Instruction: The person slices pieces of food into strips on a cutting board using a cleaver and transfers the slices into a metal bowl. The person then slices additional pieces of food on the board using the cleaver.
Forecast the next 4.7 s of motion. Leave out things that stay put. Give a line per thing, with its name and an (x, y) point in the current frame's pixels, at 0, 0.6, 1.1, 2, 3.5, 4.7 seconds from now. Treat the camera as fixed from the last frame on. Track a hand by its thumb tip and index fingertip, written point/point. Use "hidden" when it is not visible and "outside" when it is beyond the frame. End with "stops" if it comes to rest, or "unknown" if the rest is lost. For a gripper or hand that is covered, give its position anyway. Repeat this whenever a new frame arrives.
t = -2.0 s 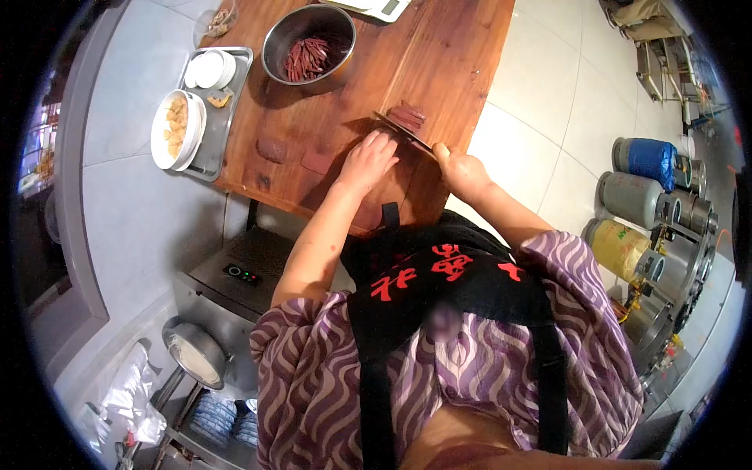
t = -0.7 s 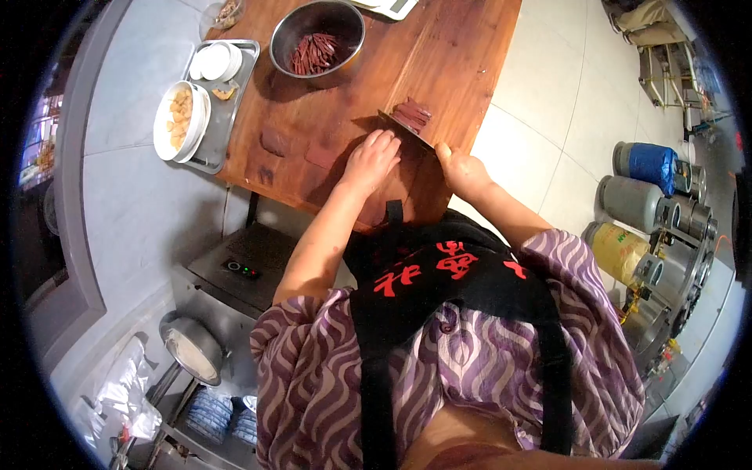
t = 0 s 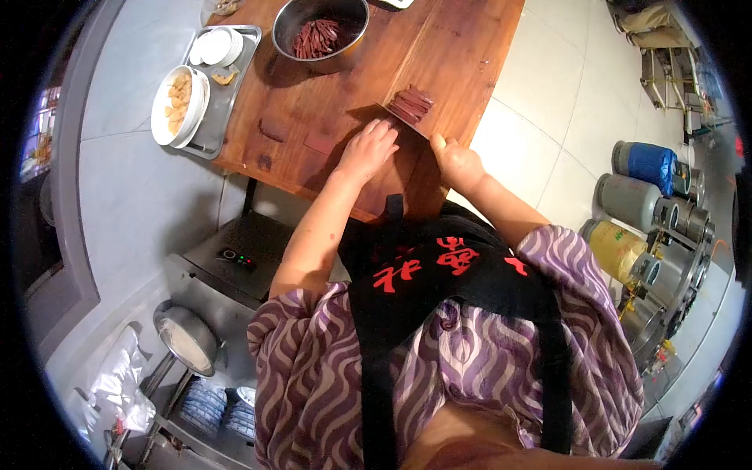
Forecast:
left hand: (394, 150)/(393, 134) (392, 150)/(394, 133) (391, 151)/(388, 137) (389, 155)/(387, 142) (383, 159)/(380, 149) (373, 166)/(377, 148)

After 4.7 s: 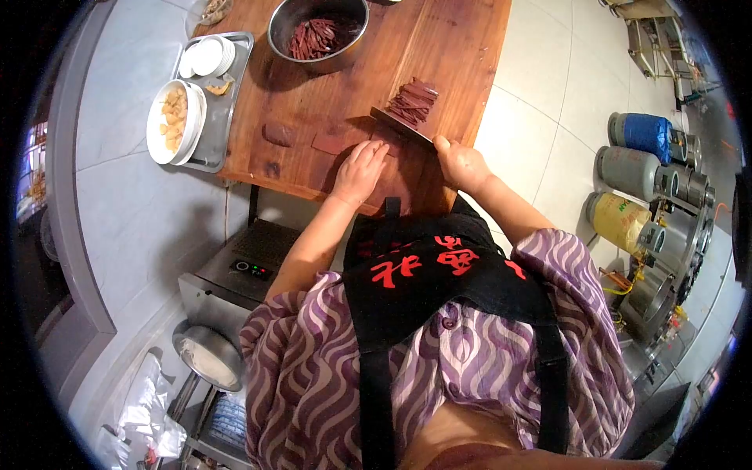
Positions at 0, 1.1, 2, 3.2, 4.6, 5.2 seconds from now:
steel cleaver: (404, 127) (401, 142) (393, 142) (392, 146) (396, 148) (417, 126)
flat dark red food slice: hidden (376, 195) hidden hidden hidden (360, 176)
left hand: (384, 163)/(386, 145) (382, 159)/(388, 147) (382, 165)/(383, 160) (379, 171)/(384, 161) (381, 175)/(382, 164) (356, 189)/(346, 165)
right hand: (447, 159)/(443, 149) (441, 173)/(439, 158) (437, 174)/(433, 163) (434, 179)/(432, 165) (438, 183)/(434, 169) (458, 160)/(457, 149)

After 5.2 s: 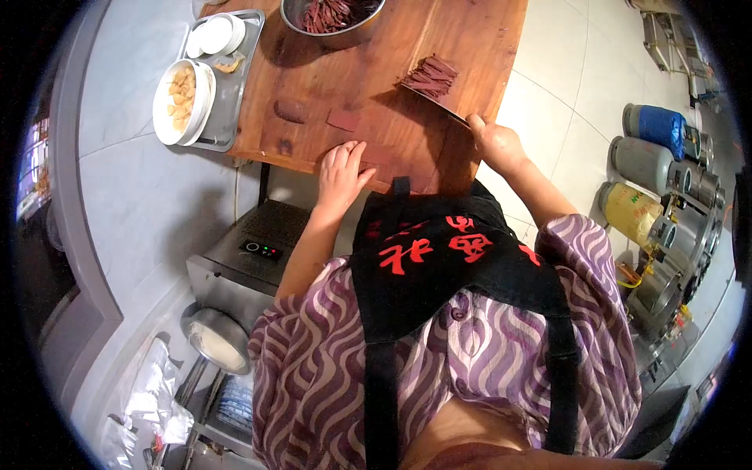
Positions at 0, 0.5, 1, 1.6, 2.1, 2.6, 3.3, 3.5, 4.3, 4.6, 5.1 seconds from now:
steel cleaver: (436, 105) (433, 108) (430, 111) (424, 121) (422, 128) (419, 123) (416, 127) (413, 128) (413, 134) (418, 137) (429, 96)
bunch of dark red food strips: (431, 78) (433, 87) (433, 87) (433, 87) (433, 87) (433, 87) (433, 87) (433, 87) (433, 87) (433, 87) (454, 66)
flat dark red food slice: (376, 154) (387, 142) (397, 132) (408, 124) hidden hidden hidden hidden hidden hidden hidden
left hand: (372, 168)/(362, 143) (374, 163)/(370, 142) (398, 135)/(397, 126) (406, 142)/(406, 135) (400, 145)/(400, 140) (402, 143)/(403, 138) (398, 147)/(397, 142) (398, 147)/(398, 141) (393, 151)/(395, 143) (385, 152)/(388, 140) (377, 140)/(368, 126)

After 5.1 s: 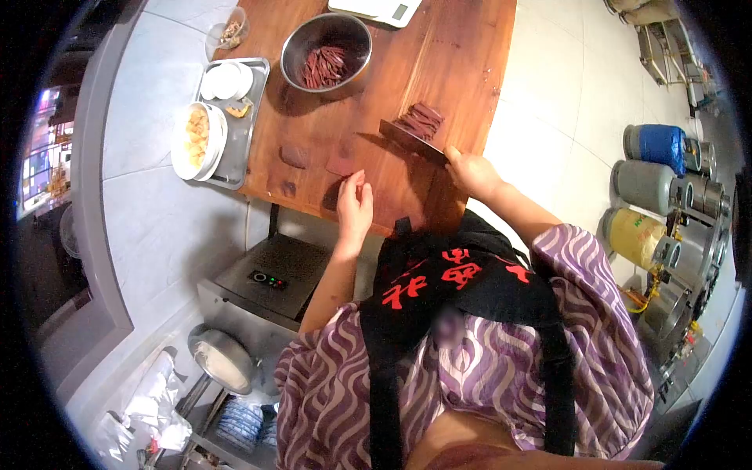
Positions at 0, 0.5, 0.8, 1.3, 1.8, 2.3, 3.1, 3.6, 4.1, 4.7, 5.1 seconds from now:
steel cleaver: (414, 142) (403, 154) (415, 161) (421, 160) (431, 154) (440, 142) (424, 155) (334, 32) (354, 48) (348, 49) (425, 120)
bunch of dark red food strips: (422, 121) (462, 86) (462, 86) (462, 86) (462, 86) (462, 86) (402, 114) (262, 33) hidden hidden hidden
left hand: (367, 184)/(360, 172) (346, 135)/(386, 110) (357, 143)/(396, 121) (355, 152)/(393, 130) (360, 148)/(401, 136) (348, 156)/(382, 151) (367, 138)/(379, 133) (275, 45)/(293, 40) (328, 26)/(316, 18) (301, 32)/(297, 33) (316, 149)/(306, 139)
right hand: (452, 167)/(452, 158) (433, 160)/(431, 172) (445, 167)/(440, 174) (449, 161)/(445, 169) (459, 155)/(459, 166) (469, 145)/(469, 154) (443, 155)/(449, 155) (389, 44)/(390, 38) (373, 54)/(378, 54) (389, 66)/(388, 60) (461, 149)/(466, 143)

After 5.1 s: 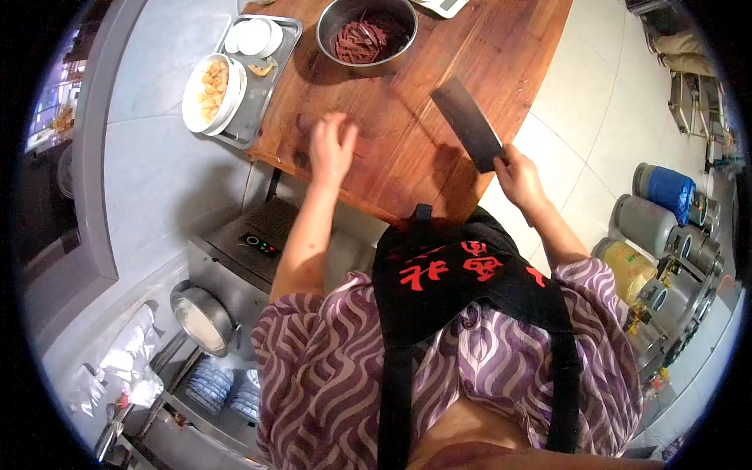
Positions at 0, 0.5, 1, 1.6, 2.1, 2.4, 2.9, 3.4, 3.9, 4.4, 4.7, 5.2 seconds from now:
steel cleaver: (468, 123) (464, 136) (457, 132) (443, 136) (433, 145) (430, 146) (435, 141) (424, 151) (429, 147) (424, 155) (439, 130) (445, 94)
flat dark red food slice: (360, 147) (366, 148) (434, 149) (428, 146) hidden hidden hidden hidden hidden hidden hidden hidden
left hand: (352, 127)/(342, 116) (366, 144)/(357, 128) (429, 163)/(430, 141) (432, 163)/(433, 151) (427, 170)/(428, 157) (424, 173)/(425, 160) (427, 169)/(429, 156) (424, 176)/(424, 164) (425, 172)/(427, 161) (422, 178)/(424, 166) (405, 150)/(398, 142) (424, 81)/(428, 75)
right hand: (497, 161)/(503, 156) (492, 170)/(498, 168) (495, 165)/(491, 154) (485, 169)/(482, 159) (481, 171)/(476, 161) (479, 172)/(473, 161) (477, 169)/(472, 160) (474, 175)/(467, 164) (473, 171)/(466, 162) (470, 176)/(465, 167) (468, 159)/(473, 154) (475, 118)/(474, 122)

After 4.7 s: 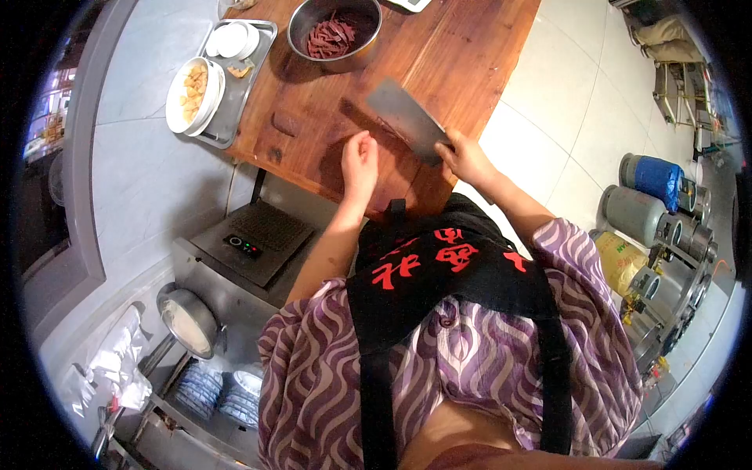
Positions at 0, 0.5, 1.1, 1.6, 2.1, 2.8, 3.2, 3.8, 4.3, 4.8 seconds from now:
steel cleaver: (408, 120) (407, 81) (461, 102) (405, 149) (389, 68) (414, 77) (444, 98) (445, 127) (427, 122) (428, 109)
thick dark red food chunk: (287, 123) (287, 123) (287, 123) (287, 123) (287, 123) (287, 123) (287, 123) (294, 124) (382, 168) (411, 133)
left hand: (375, 140)/(369, 134) (385, 68)/(391, 65) (367, 133)/(364, 131) (375, 135)/(371, 137) (328, 51)/(325, 48) (384, 66)/(380, 29) (272, 81)/(256, 76) (310, 124)/(280, 102) (400, 174)/(364, 148) (422, 144)/(398, 117)
right hand: (438, 146)/(444, 141) (437, 101)/(439, 107) (477, 121)/(477, 122) (433, 167)/(440, 164) (431, 107)/(445, 108) (432, 109)/(433, 111) (461, 134)/(463, 132) (467, 162)/(472, 159) (458, 153)/(463, 148) (464, 139)/(466, 134)

